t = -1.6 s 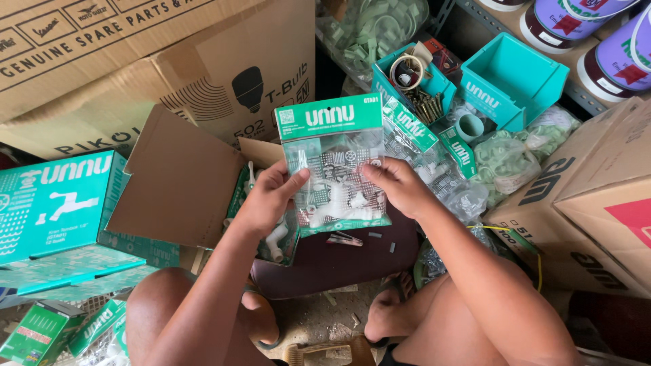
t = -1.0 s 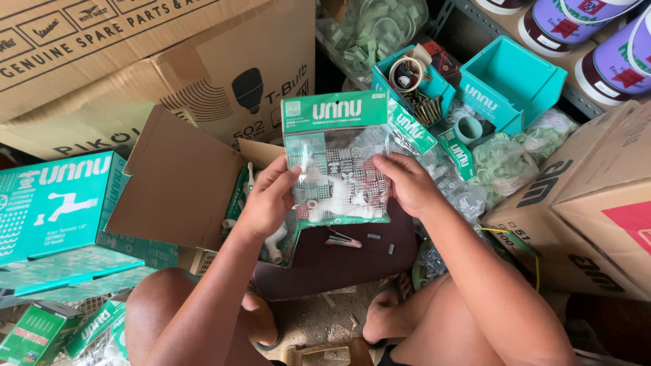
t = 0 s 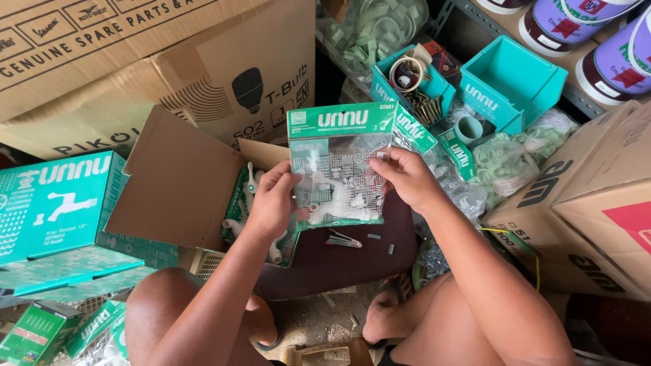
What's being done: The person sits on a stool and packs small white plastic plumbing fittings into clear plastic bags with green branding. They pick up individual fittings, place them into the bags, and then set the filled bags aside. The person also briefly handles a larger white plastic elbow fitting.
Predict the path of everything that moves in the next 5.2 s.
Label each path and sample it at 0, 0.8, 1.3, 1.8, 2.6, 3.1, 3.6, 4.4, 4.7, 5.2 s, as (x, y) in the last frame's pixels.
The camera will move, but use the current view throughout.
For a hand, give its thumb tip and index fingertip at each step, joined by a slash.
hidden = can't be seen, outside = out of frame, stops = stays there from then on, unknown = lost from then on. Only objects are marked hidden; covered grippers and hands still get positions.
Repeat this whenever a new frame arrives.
green-branded clear bag containing a white faucet: (340, 165) (342, 165) (354, 167) (404, 159) (406, 175) stops
small clear zip bag: hidden hidden hidden hidden hidden hidden hidden (325, 205) (329, 185) (311, 165)
left hand: (298, 178)/(309, 174) (304, 172)/(311, 173) (293, 156)/(302, 149) (302, 163)/(308, 166) (287, 157)/(294, 161) (276, 169)/(280, 168) (288, 173)/(293, 172) (298, 177)/(301, 175) (302, 177)/(300, 170) (305, 155)/(307, 159)
right hand: (375, 160)/(372, 160) (381, 154)/(376, 160) (388, 159)/(384, 153) (438, 168)/(442, 167) (375, 192)/(374, 193) (356, 206)/(358, 196) (349, 188)/(346, 186) (337, 212)/(342, 209) (340, 188)/(341, 190) (344, 178)/(342, 186)

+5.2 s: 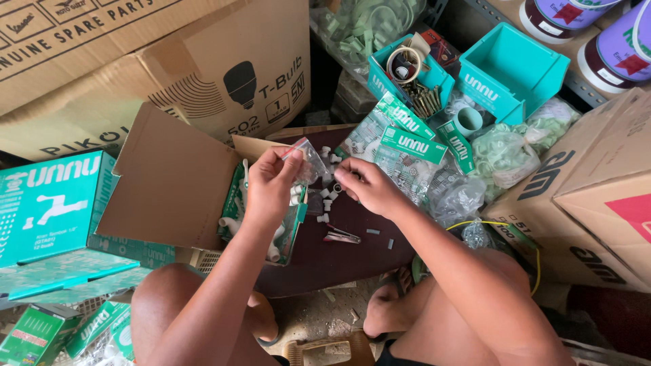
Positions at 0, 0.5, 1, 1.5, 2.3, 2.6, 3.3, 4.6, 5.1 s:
small white plastic fitting: hidden (344, 185) (360, 164) (348, 170) (340, 182) (343, 184) (330, 183) hidden (334, 198)
small clear zip bag: (306, 162) (314, 168) (319, 184) (327, 191) (328, 197) (330, 199) (324, 193) (329, 196) (333, 191)
left hand: (299, 152)/(302, 155) (314, 159)/(312, 158) (326, 175)/(329, 181) (338, 184)/(331, 187) (336, 190)/(329, 192) (341, 190)/(337, 190) (338, 182)/(339, 179) (339, 186)/(338, 191) (326, 172)/(328, 175)
right hand: (341, 174)/(339, 182) (318, 183)/(321, 183) (356, 166)/(349, 164) (358, 171)/(348, 161) (346, 191)/(345, 176) (349, 192)/(343, 177) (341, 190)/(338, 175) (339, 195)/(340, 195) (341, 189)/(343, 185)

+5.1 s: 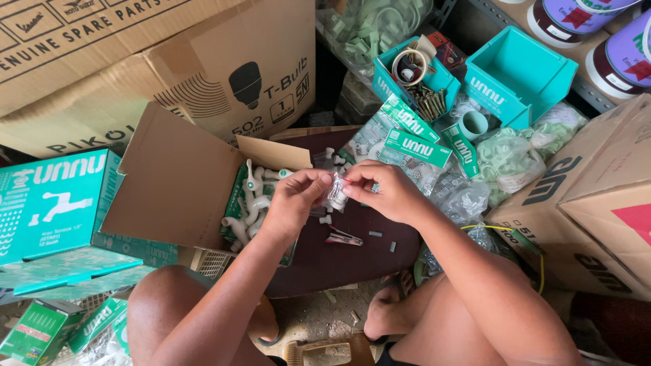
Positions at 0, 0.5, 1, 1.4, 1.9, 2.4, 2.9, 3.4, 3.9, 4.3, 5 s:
small white plastic fitting: (337, 200) (334, 200) (337, 198) (341, 197) (343, 198) (343, 200) (342, 209) (345, 203) (361, 190) (345, 203) (353, 198)
small clear zip bag: (337, 193) (335, 193) (335, 191) (339, 191) (342, 193) (341, 195) (341, 204) (342, 199) (355, 185) (343, 198) (352, 194)
left hand: (330, 175)/(332, 177) (332, 180)/(332, 176) (331, 183)/(330, 180) (333, 184)/(332, 181) (332, 184)/(331, 184) (334, 189)/(334, 187) (338, 200)/(337, 194) (334, 198)/(332, 193) (330, 193)/(324, 177) (334, 192)/(335, 190) (344, 188)/(346, 187)
right hand: (345, 192)/(346, 187) (350, 188)/(346, 181) (351, 184)/(350, 181) (352, 180)/(352, 179) (352, 182)/(351, 180) (348, 184)/(349, 184) (347, 194)/(348, 197) (350, 188)/(352, 190) (370, 174)/(368, 176) (349, 191)/(350, 188) (365, 184)/(367, 185)

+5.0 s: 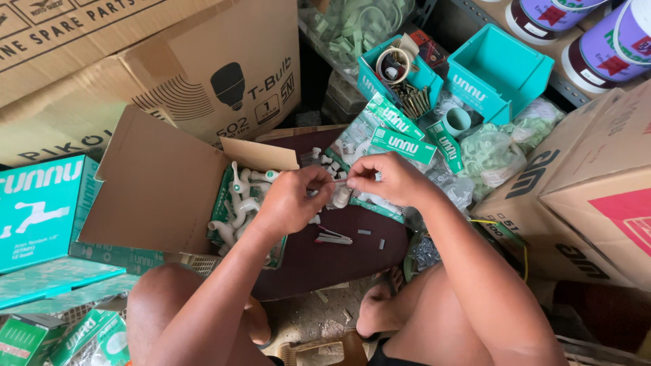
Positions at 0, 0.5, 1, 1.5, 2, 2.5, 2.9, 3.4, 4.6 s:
small white plastic fitting: (340, 197) (365, 202) (370, 212) (368, 214) hidden hidden hidden hidden hidden
small clear zip bag: (339, 193) (362, 197) (366, 207) (367, 212) hidden hidden hidden hidden hidden
white plastic faucet: hidden hidden hidden (257, 187) (259, 188) (254, 188) (262, 175) (277, 184) (298, 201)
small white plastic fitting: hidden hidden (323, 197) (323, 197) (323, 197) (324, 199) (322, 199) (321, 178) (323, 182)
left hand: (331, 187)/(333, 186) (311, 176)/(311, 168) (265, 185)/(265, 182) (250, 209)/(262, 206) (252, 203)/(256, 204) (255, 185)/(247, 183) (244, 158)/(246, 169) (261, 164)/(275, 173) (304, 181)/(295, 185)
right hand: (352, 183)/(354, 184) (370, 193)/(372, 195) (375, 200)/(384, 204) (348, 198)/(349, 194) (338, 204)/(334, 196) (330, 209)/(325, 200) (323, 205)/(322, 189) (321, 192)/(320, 170) (322, 187)/(321, 172)

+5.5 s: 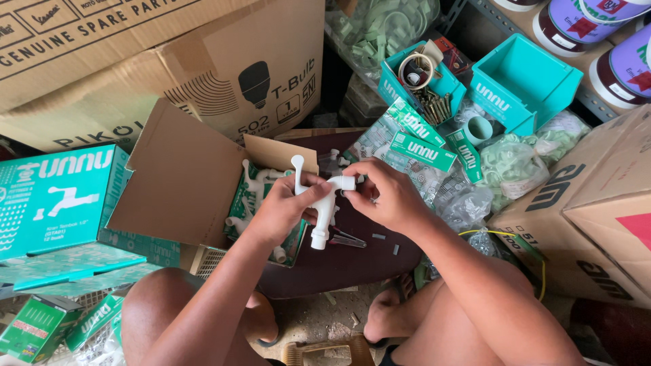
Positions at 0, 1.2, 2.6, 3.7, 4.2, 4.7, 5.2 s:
white plastic faucet: (321, 202) (322, 206) (379, 205) (377, 217) stops
small white plastic fitting: (348, 183) (348, 186) (391, 186) hidden hidden hidden hidden
empty green-branded clear bag: hidden hidden hidden (278, 204) (275, 197) (274, 188) (300, 173)
left hand: (330, 185)/(328, 188) (331, 196)/(326, 190) (291, 196)/(287, 203) (263, 178)/(263, 171) (258, 164)/(249, 179) (235, 142)/(234, 152) (225, 142)/(237, 144)
right hand: (351, 191)/(348, 171) (352, 187)/(344, 180) (387, 195)/(389, 186) (376, 193)/(382, 183) (359, 195)/(363, 186) (346, 194)/(350, 183) (353, 172)/(345, 171)

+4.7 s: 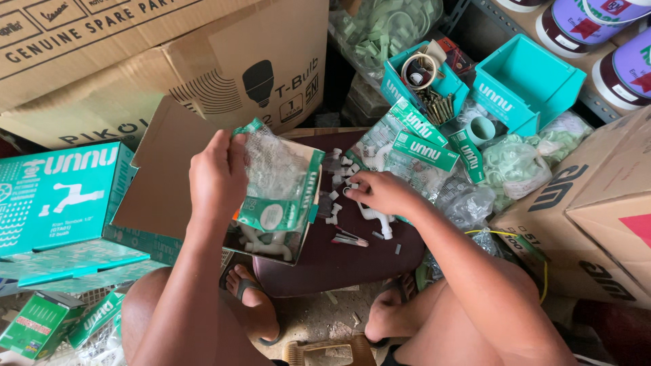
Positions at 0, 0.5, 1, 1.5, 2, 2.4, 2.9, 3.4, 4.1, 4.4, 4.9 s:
empty green-branded clear bag: (278, 185) (303, 170) (354, 168) (357, 175) (365, 193) (371, 211) (367, 221) (358, 214) (358, 195) (353, 212) (343, 212)
left hand: (240, 138)/(238, 149) (229, 139)/(241, 141) (295, 162)/(282, 127) (358, 206)/(325, 140) (347, 189)/(358, 179) (336, 218)/(351, 215) (343, 207)/(332, 221) (345, 210)/(330, 221) (337, 206)/(339, 198) (350, 196)/(331, 198) (357, 190)/(318, 178)
right hand: (349, 192)/(352, 182) (356, 170)/(348, 169) (383, 157)/(381, 162) (393, 155)/(391, 144) (380, 159)/(384, 142) (345, 209)/(348, 186) (346, 198)/(342, 188) (344, 190)/(344, 188) (369, 166)/(369, 164) (354, 179)/(356, 175) (369, 167)/(368, 169)

